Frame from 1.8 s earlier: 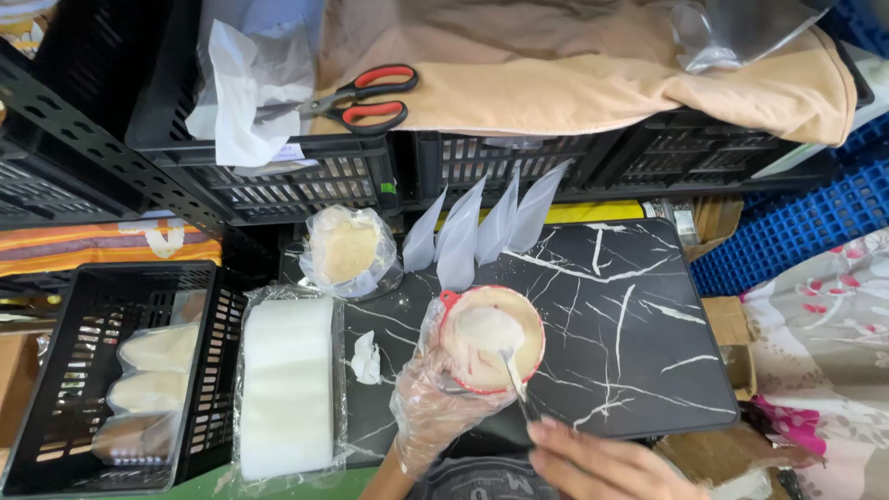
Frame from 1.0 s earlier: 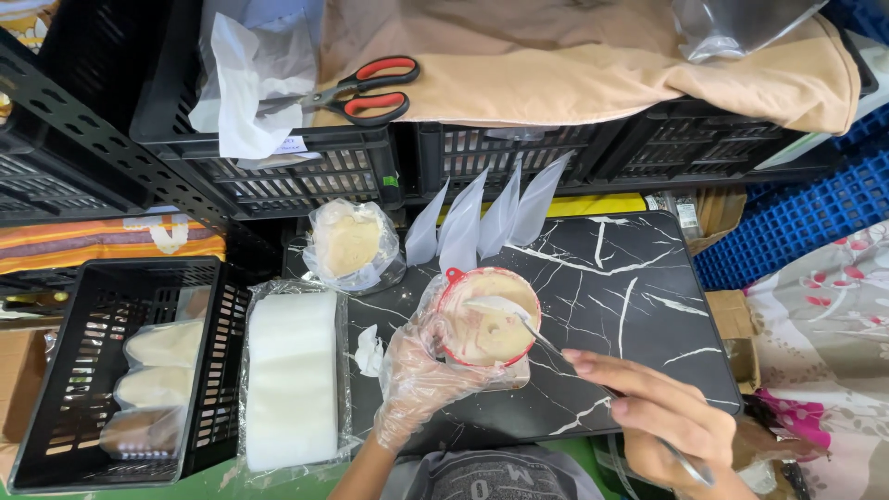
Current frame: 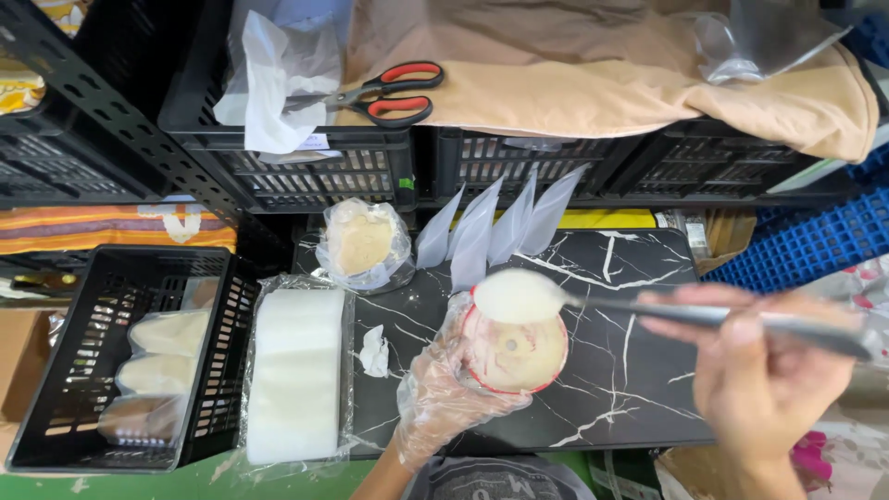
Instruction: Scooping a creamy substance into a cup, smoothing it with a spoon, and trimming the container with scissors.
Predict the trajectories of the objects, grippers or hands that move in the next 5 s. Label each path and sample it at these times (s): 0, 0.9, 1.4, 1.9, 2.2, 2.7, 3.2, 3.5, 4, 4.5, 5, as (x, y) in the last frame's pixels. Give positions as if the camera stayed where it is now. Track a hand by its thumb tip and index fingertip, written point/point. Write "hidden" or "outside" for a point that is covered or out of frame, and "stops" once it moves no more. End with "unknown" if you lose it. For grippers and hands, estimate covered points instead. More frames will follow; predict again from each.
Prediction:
long metal spoon: (625, 307) (372, 203) (389, 213) (401, 211) (411, 207) (418, 205) (425, 199) (458, 195) (612, 278) (607, 300) (599, 288)
red plastic funnel: (513, 343) hidden hidden (532, 346) (526, 346) (525, 346) (515, 346) (515, 344) (523, 349) (522, 345) (523, 341)
right hand: (719, 323)/(727, 317) (363, 197)/(360, 198) (395, 196)/(395, 198) (421, 188)/(420, 185) (440, 181)/(446, 174) (450, 179)/(457, 173) (464, 173)/(472, 166) (507, 165)/(517, 160) (684, 241)/(701, 243) (658, 257)/(672, 261) (649, 252)/(662, 231)

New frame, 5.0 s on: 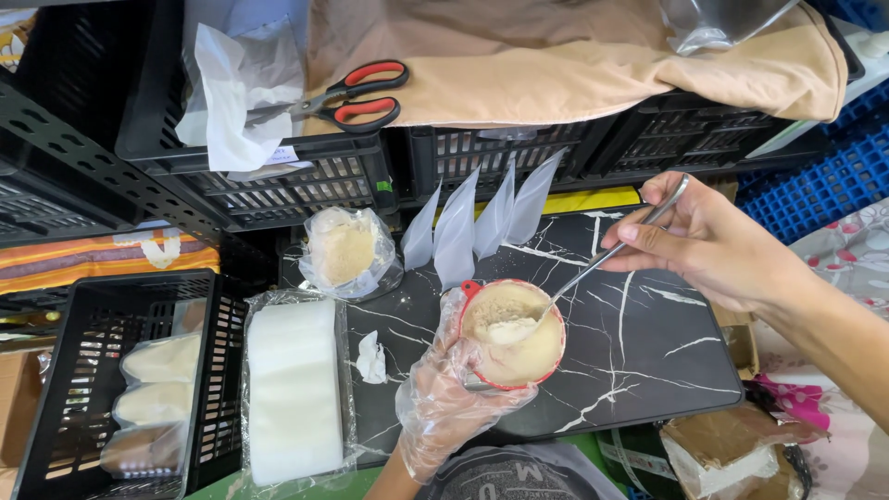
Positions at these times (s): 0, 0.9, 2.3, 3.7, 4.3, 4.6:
long metal spoon: (583, 272) (580, 270) (581, 261) (578, 262) (567, 259) (568, 253)
left hand: (535, 378)/(490, 336) (532, 376)/(491, 330) (535, 371)/(490, 319) (533, 366)/(491, 317) (533, 376)/(485, 346) (535, 373)/(489, 328)
right hand: (629, 231)/(640, 209) (625, 222)/(641, 202) (626, 211)/(642, 191) (600, 215)/(616, 192) (588, 213)/(597, 189) (593, 200)/(612, 181)

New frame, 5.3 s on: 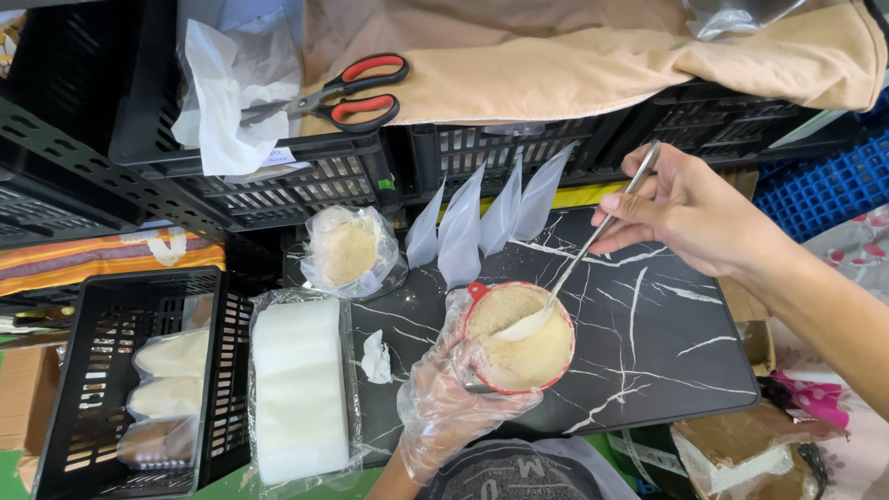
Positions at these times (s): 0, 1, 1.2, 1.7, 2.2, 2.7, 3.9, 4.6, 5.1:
long metal spoon: (574, 262) (574, 274) (578, 266) (577, 269) (596, 323) (574, 385) (596, 392) (604, 279) (345, 228)
left hand: (539, 386)/(490, 338) (544, 391)/(506, 318) (542, 394)/(492, 309) (542, 391)/(497, 318) (536, 394)/(488, 334) (540, 392)/(487, 349) (531, 396)/(488, 359) (535, 396)/(478, 342) (547, 396)/(490, 352)
right hand: (606, 201)/(618, 181) (593, 224)/(606, 203) (605, 206)/(612, 183) (598, 209)/(604, 184) (661, 334)/(667, 331) (663, 493)/(674, 492) outside/(644, 475) (726, 325)/(678, 295) (346, 205)/(331, 222)

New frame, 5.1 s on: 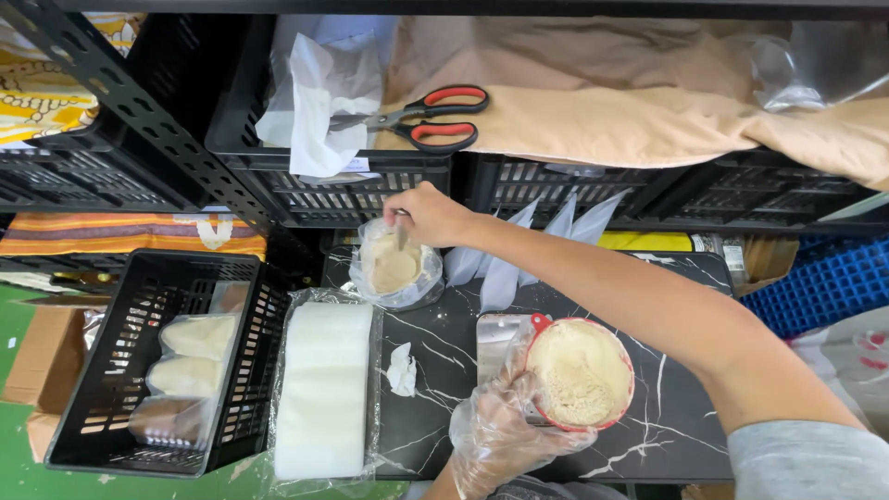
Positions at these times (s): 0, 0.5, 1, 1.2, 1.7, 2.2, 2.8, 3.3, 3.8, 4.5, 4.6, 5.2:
long metal spoon: (401, 239) (415, 226) stops
red and black scissors: (401, 119) (397, 120) (404, 116) (513, 138) (807, 199) (780, 337) (677, 353) (680, 359) (683, 356) (663, 348) (664, 347) (682, 339)
left hand: (589, 434)/(537, 381) (591, 437)/(549, 342) (594, 425)/(546, 364) (599, 423)/(550, 364) (596, 425)/(556, 366) (592, 421)/(557, 358) (600, 425)/(558, 361) (599, 430)/(558, 366) (598, 431)/(558, 363) (595, 422)/(563, 350) (596, 428)/(556, 358) (600, 420)/(564, 342)
right hand: (409, 217)/(392, 232) (435, 172)/(432, 126) (430, 132)/(434, 109) (554, 134)/(562, 113) outside outside (754, 309)/(733, 366) (756, 314)/(744, 378) (752, 306)/(742, 370) (719, 293)/(712, 351) (719, 291)/(716, 352) (763, 276)/(711, 320)

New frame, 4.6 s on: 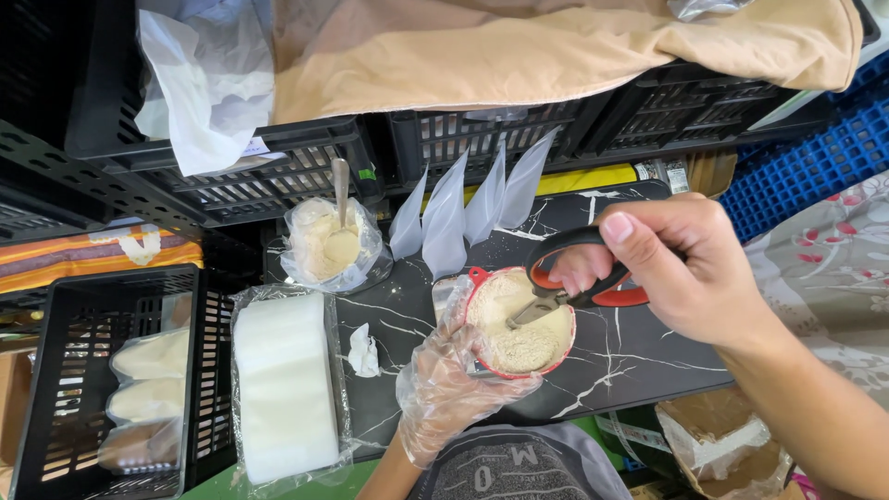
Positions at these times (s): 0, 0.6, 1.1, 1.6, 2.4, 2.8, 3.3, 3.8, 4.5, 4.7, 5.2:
red and black scissors: (565, 289) (582, 277) (569, 299) (562, 293) (573, 293) (544, 295) (549, 306) (562, 308) (559, 309) (557, 311) (556, 303)
left hand: (538, 376)/(489, 315) (538, 368)/(492, 298) (535, 375)/(482, 310) (543, 369)/(503, 295) (536, 373)/(493, 304) (537, 378)/(486, 319) (549, 341)/(532, 320) (547, 353)/(511, 302) (537, 379)/(485, 322) (546, 369)/(484, 306) (535, 370)/(477, 300)
right hand: (606, 221)/(618, 284) (648, 197)/(610, 252) (623, 231)/(597, 287) (620, 236)/(602, 291) (650, 257)/(643, 315) (577, 264)/(577, 311) (582, 287)/(563, 323) (612, 281)/(610, 328) (599, 276)/(589, 325) (599, 278)/(578, 326) (596, 264)/(580, 305)

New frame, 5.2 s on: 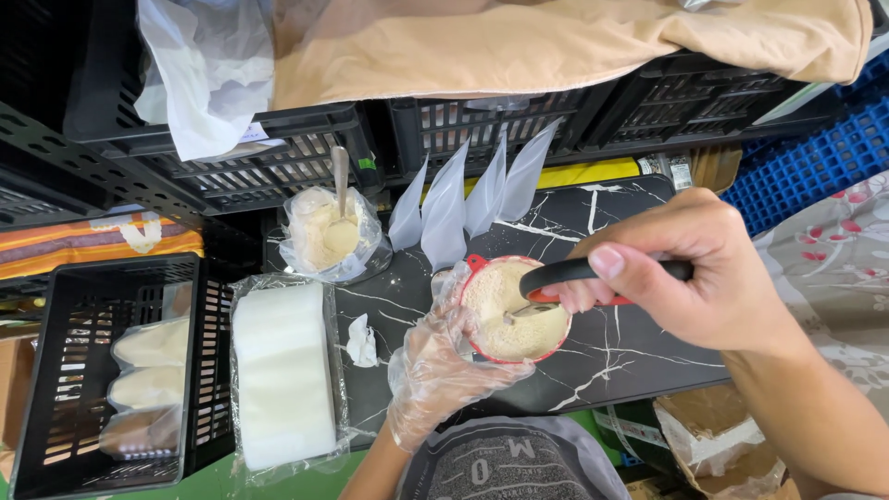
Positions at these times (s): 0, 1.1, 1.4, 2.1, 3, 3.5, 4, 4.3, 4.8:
red and black scissors: (553, 289) (577, 284) (565, 283) (586, 272) (609, 260) (684, 234) (672, 274) (650, 284) (622, 282)
left hand: (532, 360)/(475, 289) (538, 351)/(501, 298) (549, 334)/(524, 289) (529, 374)/(487, 287) (532, 359)/(472, 310) (534, 366)/(469, 287) (535, 364)/(469, 292) (533, 364)/(473, 300) (539, 361)/(481, 301)
right hand: (593, 249)/(577, 292) (633, 255)/(597, 290) (612, 262)/(576, 290) (688, 226)/(678, 295) (836, 154)/(769, 231) (855, 138)/(821, 178) (745, 302)/(735, 298) (706, 324)/(693, 318) (728, 210)/(724, 194)

